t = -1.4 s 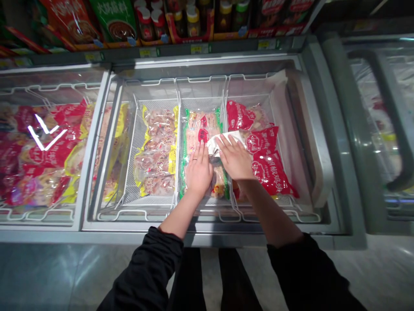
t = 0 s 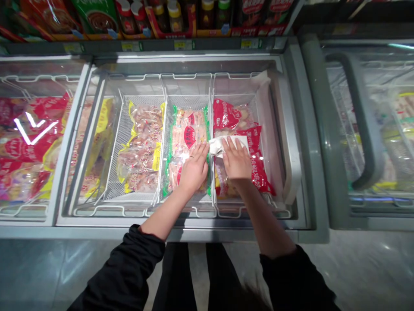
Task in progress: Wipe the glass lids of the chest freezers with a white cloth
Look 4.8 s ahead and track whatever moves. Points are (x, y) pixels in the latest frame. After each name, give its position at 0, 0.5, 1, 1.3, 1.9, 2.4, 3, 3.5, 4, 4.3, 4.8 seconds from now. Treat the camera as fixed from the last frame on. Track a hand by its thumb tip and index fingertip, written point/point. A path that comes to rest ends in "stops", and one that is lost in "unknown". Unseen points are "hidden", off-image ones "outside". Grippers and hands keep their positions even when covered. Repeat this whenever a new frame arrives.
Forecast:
white cloth: (228, 146) (234, 146) (237, 139) (230, 147) (235, 148) (245, 150) (243, 143) (248, 145) (248, 146) (251, 137) (251, 137)
left hand: (201, 161)/(210, 145) (207, 161)/(213, 145) (207, 161)/(212, 145) (206, 161)/(213, 145) (205, 161)/(211, 146) (206, 161)/(212, 146) (208, 162)/(213, 144) (207, 162)/(215, 145) (259, 157)/(263, 144) (262, 145)/(264, 133) (263, 146)/(265, 133)
right hand: (225, 153)/(221, 139) (232, 154)/(227, 139) (234, 147)/(228, 132) (227, 154)/(221, 140) (234, 157)/(226, 143) (244, 158)/(240, 142) (240, 150)/(236, 136) (245, 155)/(239, 140) (281, 139)/(280, 117) (281, 141)/(280, 119) (279, 140)/(283, 116)

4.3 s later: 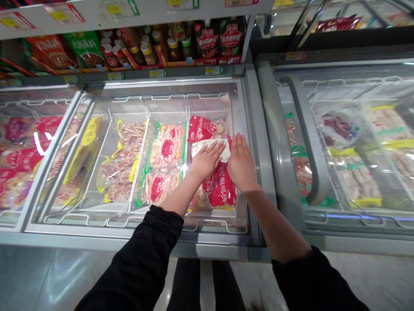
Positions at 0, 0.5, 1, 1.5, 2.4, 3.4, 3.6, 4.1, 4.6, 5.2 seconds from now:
white cloth: (210, 150) (210, 151) (210, 146) (208, 145) (188, 146) (161, 149) (165, 140) (162, 143) (158, 148) (149, 150)
left hand: (219, 158)/(224, 147) (220, 159)/(224, 147) (221, 152)/(224, 140) (217, 152)/(221, 140) (198, 151)/(199, 139) (169, 155)/(174, 142) (172, 146)/(179, 134) (170, 150)/(176, 138) (167, 155)/(172, 142) (160, 157)/(163, 144)
right hand: (233, 155)/(233, 135) (233, 154)/(235, 132) (233, 140)/(232, 121) (229, 142)/(228, 126) (218, 151)/(209, 138) (187, 156)/(187, 139) (188, 156)/(187, 139) (188, 156)/(187, 140) (185, 156)/(182, 141) (180, 156)/(183, 141)

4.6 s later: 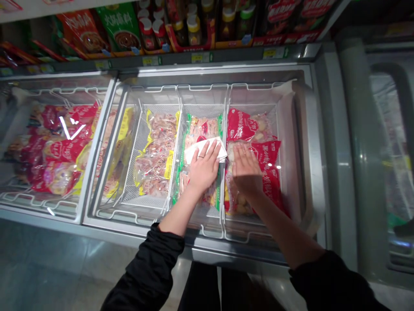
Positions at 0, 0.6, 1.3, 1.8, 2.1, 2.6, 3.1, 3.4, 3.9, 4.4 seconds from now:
white cloth: (206, 151) (195, 154) (185, 147) (187, 144) (170, 140) (167, 139) (158, 137) (157, 147) (142, 145) (131, 145)
left hand: (216, 160)/(220, 145) (208, 162)/(209, 146) (194, 155)/(200, 141) (195, 153)/(201, 139) (179, 148)/(184, 134) (175, 146)/(181, 132) (165, 144)/(172, 131) (166, 154)/(172, 140) (151, 151)/(156, 137) (140, 151)/(145, 137)
right hand: (236, 163)/(234, 145) (230, 162)/(232, 145) (208, 156)/(211, 139) (206, 157)/(207, 141) (207, 157)/(208, 141) (185, 153)/(189, 137) (185, 151)/(190, 137) (185, 152)/(190, 137) (170, 149)/(173, 135) (161, 150)/(164, 136)

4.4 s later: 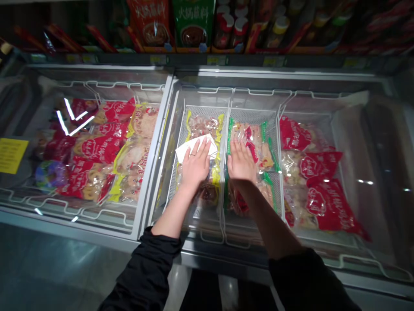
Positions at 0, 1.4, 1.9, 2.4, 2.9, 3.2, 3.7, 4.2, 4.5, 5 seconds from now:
white cloth: (196, 148) (195, 150) (188, 153) (171, 159) (172, 161) (178, 147) (178, 141) (181, 143) (173, 134) (174, 126)
left hand: (207, 156)/(210, 140) (207, 157)/(209, 141) (200, 160)/(202, 144) (181, 166)/(183, 149) (182, 171)/(187, 155) (186, 156)/(193, 143) (186, 149)/(192, 136) (188, 151)/(196, 138) (183, 142)/(187, 129) (183, 135)/(189, 123)
right hand: (230, 155)/(231, 140) (227, 157)/(225, 140) (227, 157)/(225, 142) (219, 160)/(217, 142) (206, 163)/(205, 143) (208, 163)/(208, 145) (204, 155)/(205, 138) (202, 152)/(202, 136) (202, 153)/(202, 136) (204, 152)/(205, 136)

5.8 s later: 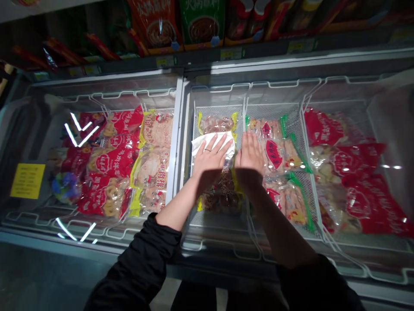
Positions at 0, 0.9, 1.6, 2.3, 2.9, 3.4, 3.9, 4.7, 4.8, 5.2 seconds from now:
white cloth: (213, 145) (196, 134) (210, 122) (213, 120) (231, 120) (229, 122) (235, 122) (262, 133) (253, 140) (266, 124)
left hand: (222, 155)/(231, 141) (208, 141)/(212, 127) (189, 123)/(191, 105) (194, 129)/(198, 113) (195, 129)/(198, 114) (195, 130)/(198, 116) (195, 132)/(199, 116) (223, 140)/(219, 124) (224, 140)/(219, 124) (219, 143)/(217, 128)
right hand: (242, 152)/(246, 129) (225, 148)/(221, 131) (206, 138)/(203, 122) (207, 127)/(205, 114) (223, 127)/(220, 112) (222, 129)/(218, 116) (228, 131)/(222, 119) (253, 141)/(246, 127) (248, 148)/(241, 133) (259, 130)/(252, 115)

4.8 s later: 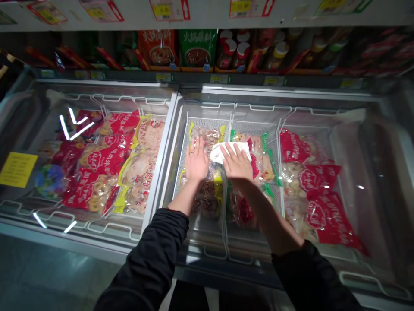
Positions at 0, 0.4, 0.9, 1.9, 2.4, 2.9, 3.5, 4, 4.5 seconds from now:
white cloth: (230, 153) (241, 140) (245, 134) (241, 138) (243, 144) (252, 149) (261, 153) (270, 151) (284, 149)
left hand: (205, 150)/(203, 136) (202, 152)/(201, 139) (200, 152)/(200, 138) (208, 156)/(212, 142) (208, 157)/(212, 142) (210, 156)/(211, 142) (243, 156)/(241, 142) stops
right hand: (225, 159)/(221, 145) (235, 145)/(232, 132) (239, 139)/(235, 127) (235, 144)/(232, 132) (236, 151)/(233, 136) (245, 156)/(243, 142) (253, 159)/(249, 145) (263, 157)/(260, 142) (276, 156)/(274, 141)

